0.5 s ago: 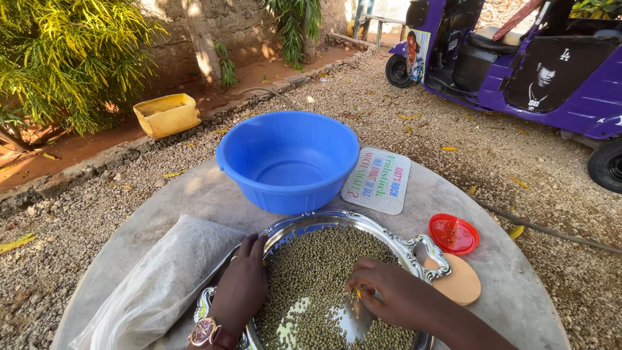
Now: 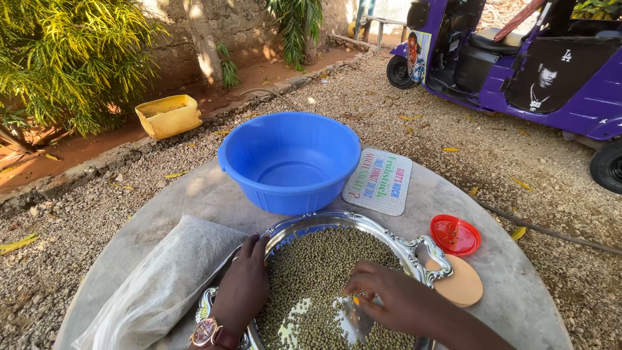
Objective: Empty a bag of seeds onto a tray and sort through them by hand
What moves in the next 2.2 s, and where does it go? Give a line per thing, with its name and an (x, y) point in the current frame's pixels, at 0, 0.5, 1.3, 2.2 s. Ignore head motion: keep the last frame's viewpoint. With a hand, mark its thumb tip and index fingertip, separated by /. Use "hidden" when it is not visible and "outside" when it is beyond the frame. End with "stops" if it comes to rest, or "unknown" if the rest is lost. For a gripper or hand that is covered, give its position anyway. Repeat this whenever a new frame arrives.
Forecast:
right hand: (360, 297)/(346, 297) (387, 265)/(380, 263) (382, 271)/(377, 272) (384, 275)/(376, 276)

